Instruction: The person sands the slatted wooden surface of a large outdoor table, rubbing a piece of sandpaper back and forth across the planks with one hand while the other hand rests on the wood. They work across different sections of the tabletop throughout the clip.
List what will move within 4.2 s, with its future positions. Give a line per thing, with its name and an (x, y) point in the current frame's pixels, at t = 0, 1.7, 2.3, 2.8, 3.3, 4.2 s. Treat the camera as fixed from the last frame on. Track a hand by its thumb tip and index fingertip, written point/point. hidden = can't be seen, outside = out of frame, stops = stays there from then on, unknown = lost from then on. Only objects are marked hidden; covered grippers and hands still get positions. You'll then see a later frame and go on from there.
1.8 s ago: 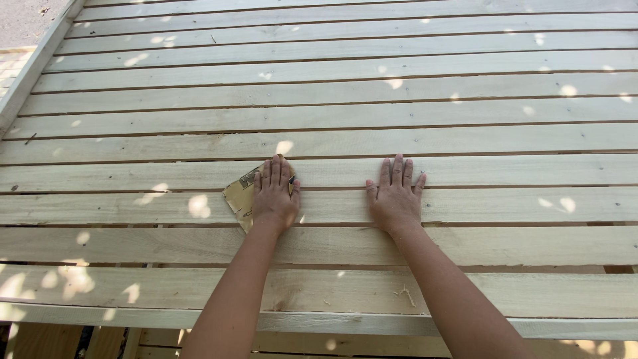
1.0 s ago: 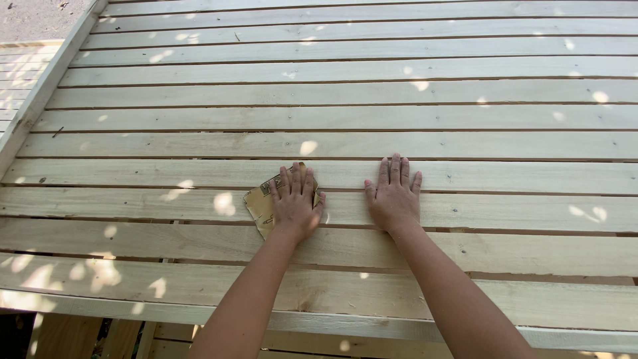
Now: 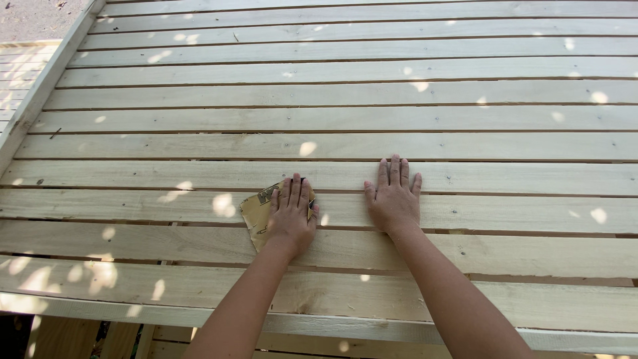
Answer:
tan sandpaper sheet with black print: (272, 212) (273, 209) (279, 198) (291, 210) (303, 221) (314, 209)
left hand: (315, 203)/(304, 177) (317, 198)/(305, 171) (323, 189)/(312, 163) (337, 201)/(323, 174) (350, 215)/(338, 185) (361, 192)/(347, 166)
right hand: (368, 182)/(386, 159) (365, 183)/(382, 160) (362, 183)/(379, 160) (360, 183)/(375, 160) (388, 192)/(400, 165) (425, 191)/(440, 165)

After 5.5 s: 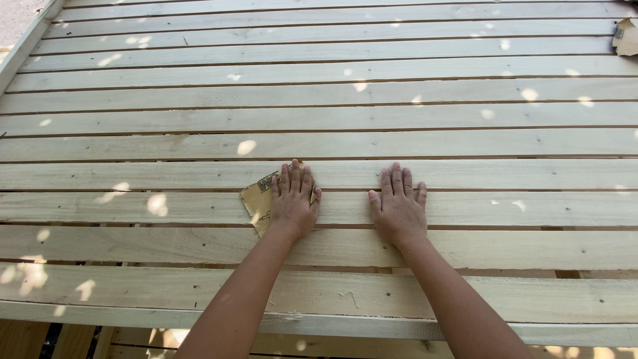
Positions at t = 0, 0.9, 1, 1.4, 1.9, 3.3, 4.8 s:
tan sandpaper sheet with black print: (273, 196) (312, 198) (318, 216) (332, 188) (340, 180) (342, 209) (324, 191)
left hand: (321, 189)/(306, 163) (359, 197)/(345, 169) (365, 217)/(355, 185) (382, 189)/(368, 161) (388, 177)/(373, 151) (387, 211)/(378, 180) (370, 189)/(359, 161)
right hand: (372, 193)/(388, 168) (374, 189)/(387, 168) (378, 187)/(390, 168) (390, 190)/(397, 170) (401, 190)/(413, 167) (398, 191)/(410, 169) (395, 190)/(415, 166)

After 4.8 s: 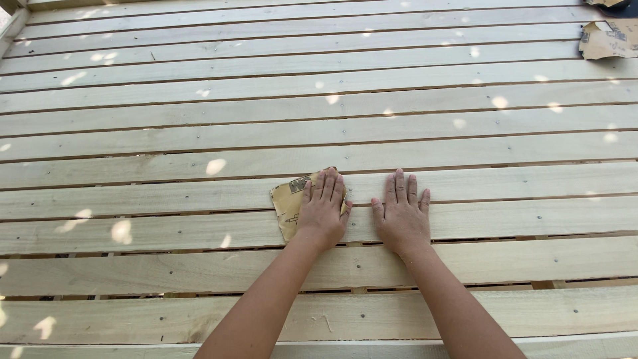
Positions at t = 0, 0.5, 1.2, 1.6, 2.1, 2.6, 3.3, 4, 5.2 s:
tan sandpaper sheet with black print: (303, 203) (301, 190) (259, 210) (239, 201) (233, 188) (223, 186) (224, 237) (210, 264) (236, 253)
left hand: (349, 200)/(338, 171) (345, 187)/(335, 160) (301, 205)/(296, 177) (283, 193)/(274, 167) (273, 182)/(259, 158) (266, 176)/(252, 152) (263, 235)/(254, 204) (247, 262)/(247, 230) (270, 262)/(280, 234)
right hand: (375, 200)/(394, 174) (373, 193)/(394, 170) (314, 193)/(334, 168) (310, 186)/(329, 162) (316, 183)/(334, 160) (318, 182)/(336, 159) (315, 192)/(333, 168) (310, 216)/(325, 188) (330, 235)/(336, 210)

